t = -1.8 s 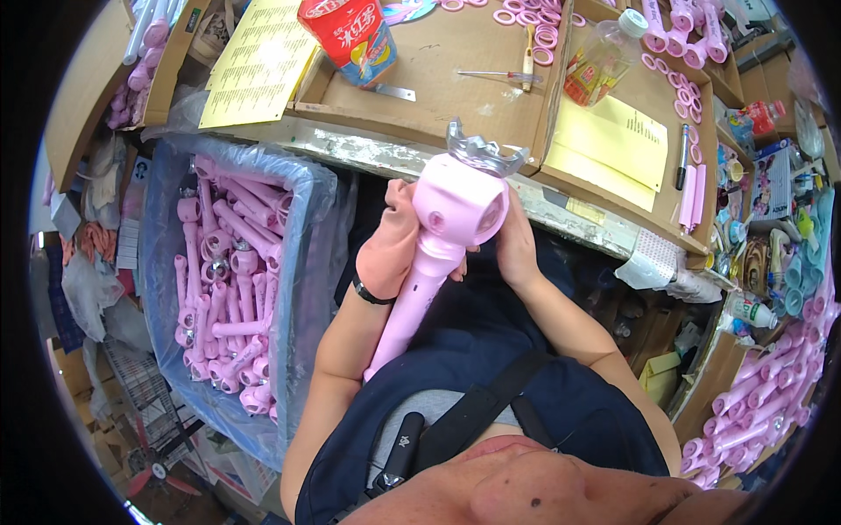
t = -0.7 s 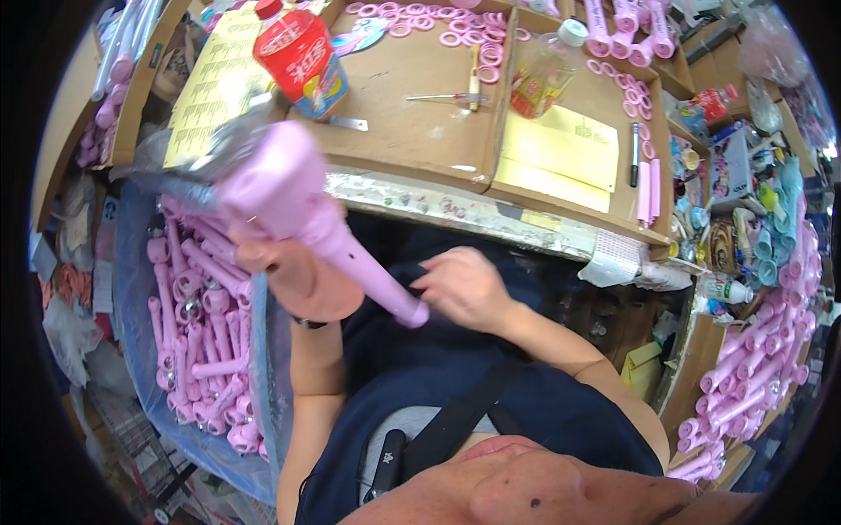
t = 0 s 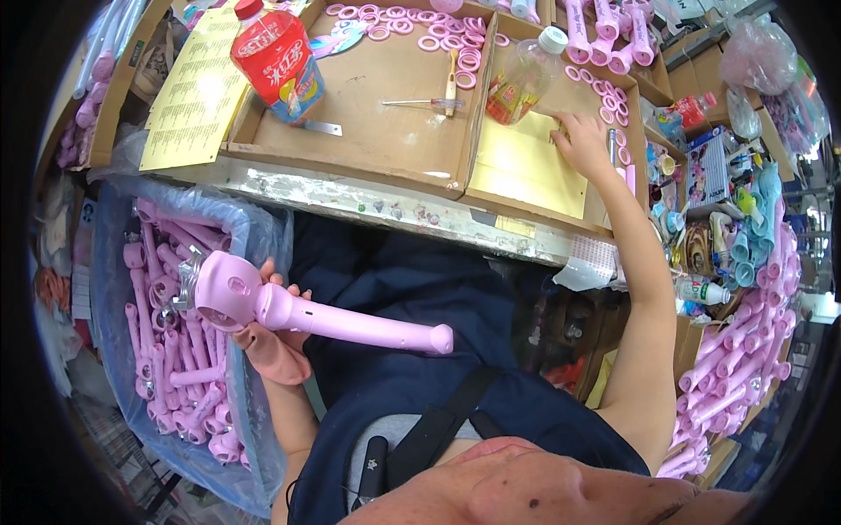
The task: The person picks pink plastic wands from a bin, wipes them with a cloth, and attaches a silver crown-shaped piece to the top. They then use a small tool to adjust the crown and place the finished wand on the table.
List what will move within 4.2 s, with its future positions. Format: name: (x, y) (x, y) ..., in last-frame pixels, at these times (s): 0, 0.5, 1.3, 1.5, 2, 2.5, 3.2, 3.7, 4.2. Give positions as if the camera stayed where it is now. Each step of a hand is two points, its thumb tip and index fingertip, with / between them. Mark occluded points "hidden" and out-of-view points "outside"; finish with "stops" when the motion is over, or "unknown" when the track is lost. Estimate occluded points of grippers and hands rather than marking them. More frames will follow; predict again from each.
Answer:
pink wand with silver crown: (302, 314) (302, 316) (307, 292) (306, 291) (307, 288) stops
salmon-colored cloth: (273, 354) (277, 357) (285, 344) (285, 343) (286, 341) (286, 339) stops
left hand: (242, 329)/(263, 265) (235, 341)/(256, 290) (241, 325)/(262, 270) stops

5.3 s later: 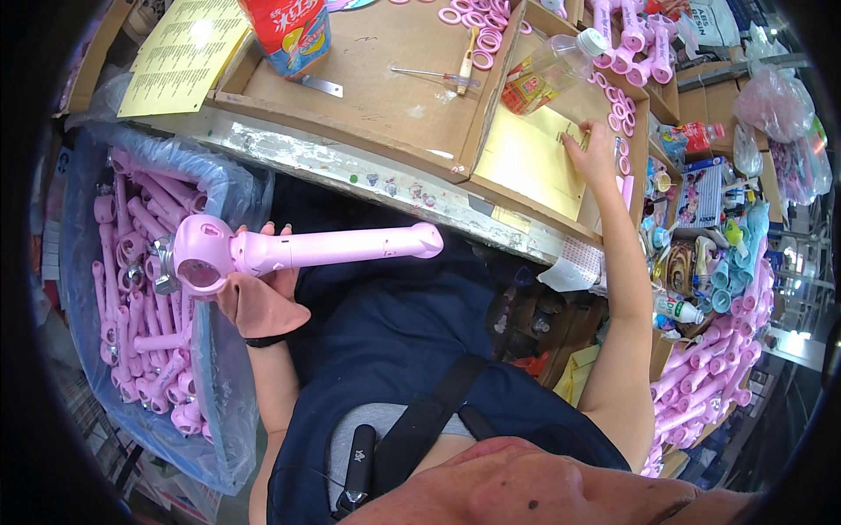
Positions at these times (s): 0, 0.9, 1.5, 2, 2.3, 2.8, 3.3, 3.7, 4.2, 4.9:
pink wand with silver crown: (288, 251) (287, 250) (284, 253) (272, 229) (280, 234) (275, 236) (275, 237) (266, 242) (271, 249) (303, 216)
clear printed sticker label: hidden (563, 135) (588, 155) (407, 211) (354, 204) (353, 201) (353, 199) (348, 205) (357, 221) hidden
left hand: (218, 276)/(242, 227) (218, 276)/(242, 228) (211, 284)/(238, 226) (287, 241)/(259, 207) (295, 243)/(262, 222) (294, 237)/(260, 229) (290, 242)/(265, 227) (226, 270)/(243, 226) (289, 252)/(257, 225) (280, 264)/(266, 213)
right hand: (563, 138)/(582, 123) (566, 141)/(570, 121) (589, 172)/(590, 162) (440, 197)/(443, 190) (381, 196)/(390, 196) (376, 195)/(385, 195) (363, 199)/(380, 195) (419, 164)/(439, 149) (344, 253)/(342, 193) (335, 289)/(336, 236)

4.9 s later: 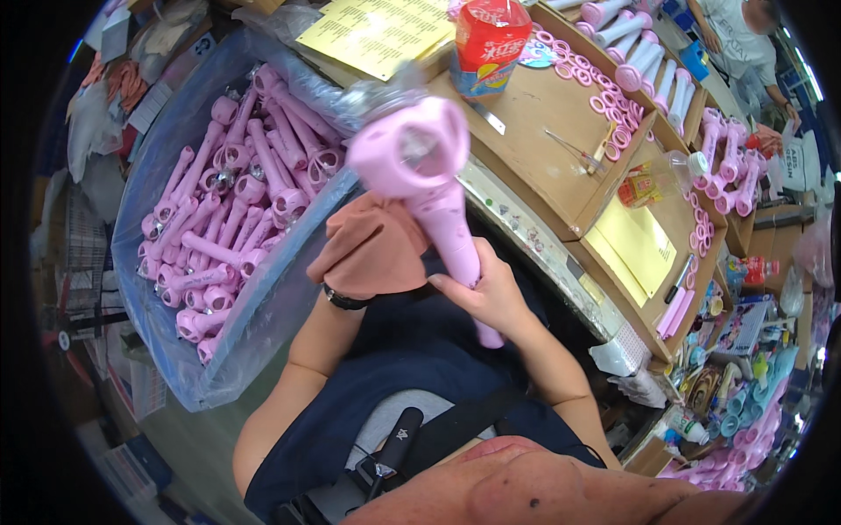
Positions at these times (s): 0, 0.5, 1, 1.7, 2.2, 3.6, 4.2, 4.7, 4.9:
pink wand with silver crown: (438, 210) (473, 213) (453, 215) (756, 154) (745, 170) hidden hidden hidden hidden
salmon-colored cloth: (371, 249) (402, 243) (400, 228) (395, 255) (418, 225) (349, 226) (299, 211) (164, 310) (173, 312)
red iced tea bottle: (489, 47) (489, 47) (489, 47) (489, 47) (489, 47) (392, 83) (480, 45) (484, 37) (484, 37)
left hand: (413, 233)/(414, 190) (419, 215)/(441, 211) (376, 160)/(435, 141) (400, 239)/(407, 225) (457, 215)/(463, 192) (392, 199)/(379, 185) (297, 183)/(324, 185) (157, 272)/(170, 256) (177, 276)/(170, 265)
right hand: (436, 280)/(454, 240) (479, 239)/(464, 233) (445, 281)/(442, 258) (740, 166)/(734, 171) (731, 174)/(740, 192) (408, 125)/(361, 142) (457, 63)/(513, 14) (275, 204)/(257, 185) (264, 269)/(264, 240)

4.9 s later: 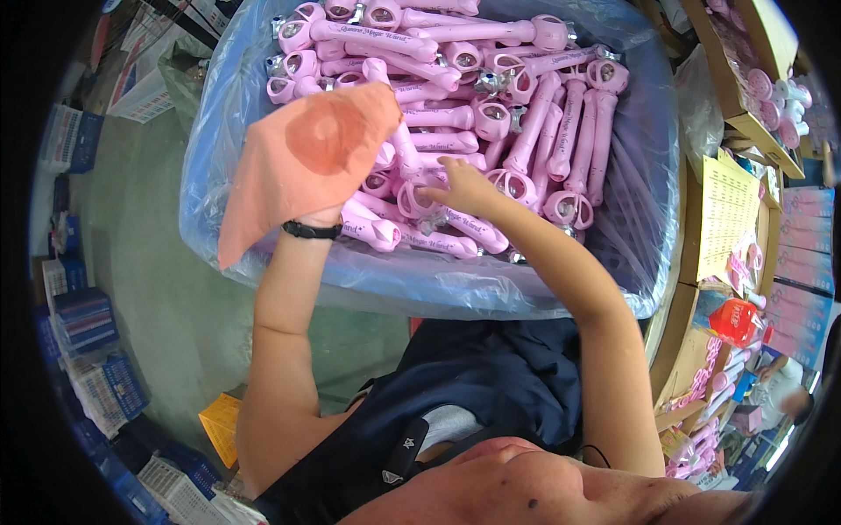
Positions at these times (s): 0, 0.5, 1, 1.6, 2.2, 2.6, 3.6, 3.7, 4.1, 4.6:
pink wand with silver crown: (405, 151) (477, 145) (744, 325) (652, 352) (636, 345) (658, 359) (672, 433) (668, 419) (678, 435) (679, 429)
salmon-colored cloth: (309, 155) (324, 145) (497, 254) (624, 313) (603, 307) (621, 350) (600, 398) (587, 382) (555, 424) (554, 406)
left hand: (374, 131)/(370, 99) (381, 127)/(367, 112) (589, 266)/(592, 250) (664, 309)/(645, 305) (633, 317)/(629, 317) (642, 378)/(633, 368) (592, 427)/(588, 424) (591, 395)/(591, 394) (595, 396)/(577, 417) (589, 403)/(572, 404)
right hand: (423, 198)/(444, 168) (505, 204)/(487, 192) (705, 304)/(723, 287) (562, 396)/(571, 375) (539, 400)/(545, 382) (539, 395)/(570, 385) (693, 391)/(693, 367) (696, 383)/(697, 368) (697, 413)/(701, 372) (694, 413)/(702, 369)

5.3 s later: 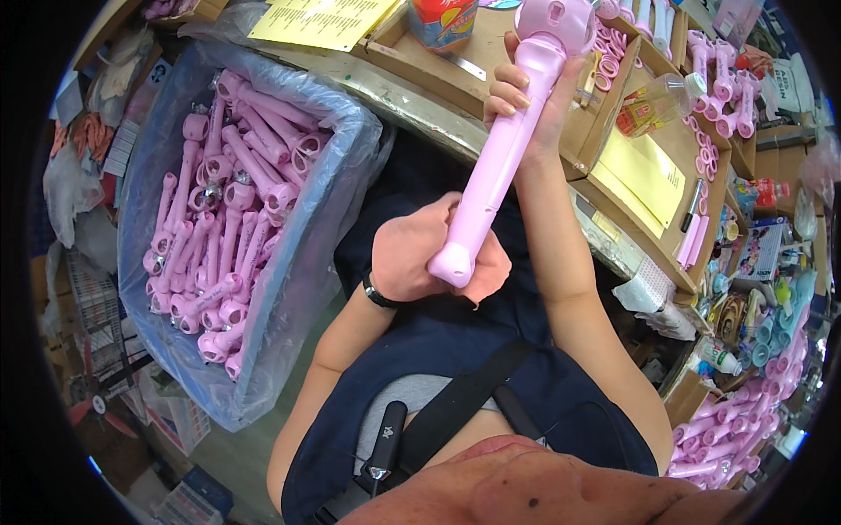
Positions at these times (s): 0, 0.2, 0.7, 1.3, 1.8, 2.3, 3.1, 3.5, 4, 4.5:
pink wand with silver crown: (515, 125) (505, 123) (447, 221) (436, 220) (449, 226) (441, 243) (462, 228) (457, 226) (460, 217) (459, 216)
salmon-colored cloth: (427, 256) (430, 242) (352, 192) (364, 217) (359, 217) (347, 188) (376, 210) (374, 226) (392, 221) (377, 203)
left hand: (477, 238)/(482, 254) (452, 178)/(479, 211) (389, 123)/(425, 121) (372, 154)/(401, 136) (385, 162)/(404, 131) (370, 134)/(421, 140) (428, 167)/(432, 130) (379, 175)/(364, 154) (420, 181)/(386, 163) (423, 183)/(417, 136)
right hand: (590, 67)/(508, 40) (571, 65)/(494, 49) (445, 236)/(455, 179) (444, 240)/(453, 184) (451, 256)/(429, 229) (439, 272)/(434, 236) (451, 263)/(448, 237) (452, 247)/(473, 214) (448, 246)/(456, 217) (455, 262)/(453, 235)

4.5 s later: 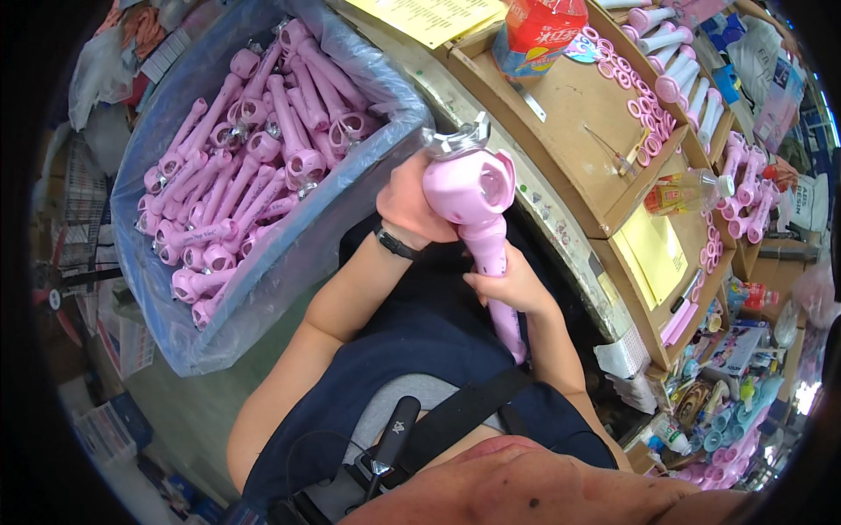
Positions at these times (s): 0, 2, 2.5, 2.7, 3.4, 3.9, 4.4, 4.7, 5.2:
pink wand with silver crown: (484, 239) (485, 212) (488, 216) (485, 216) (477, 212) (481, 207) (464, 216) (452, 211) (455, 216)
salmon-colored cloth: (414, 201) (412, 186) (417, 176) (416, 177) (414, 174) (406, 178) (410, 200) (402, 192) (402, 198)
left hand: (466, 198)/(471, 152) (472, 165)/(476, 132) (447, 167)/(454, 156) (440, 162)/(448, 154) (437, 166)/(446, 149) (428, 159)/(437, 150) (371, 151)/(472, 138) (371, 135)/(466, 137) (374, 140)/(462, 157)
right hand: (464, 280)/(467, 254) (509, 220)/(467, 240) (512, 212)/(467, 238) (508, 213)/(465, 238) (468, 241)/(505, 182) (467, 242)/(497, 184) (550, 256)/(549, 243) (671, 251)/(682, 244) (667, 259)/(678, 250)

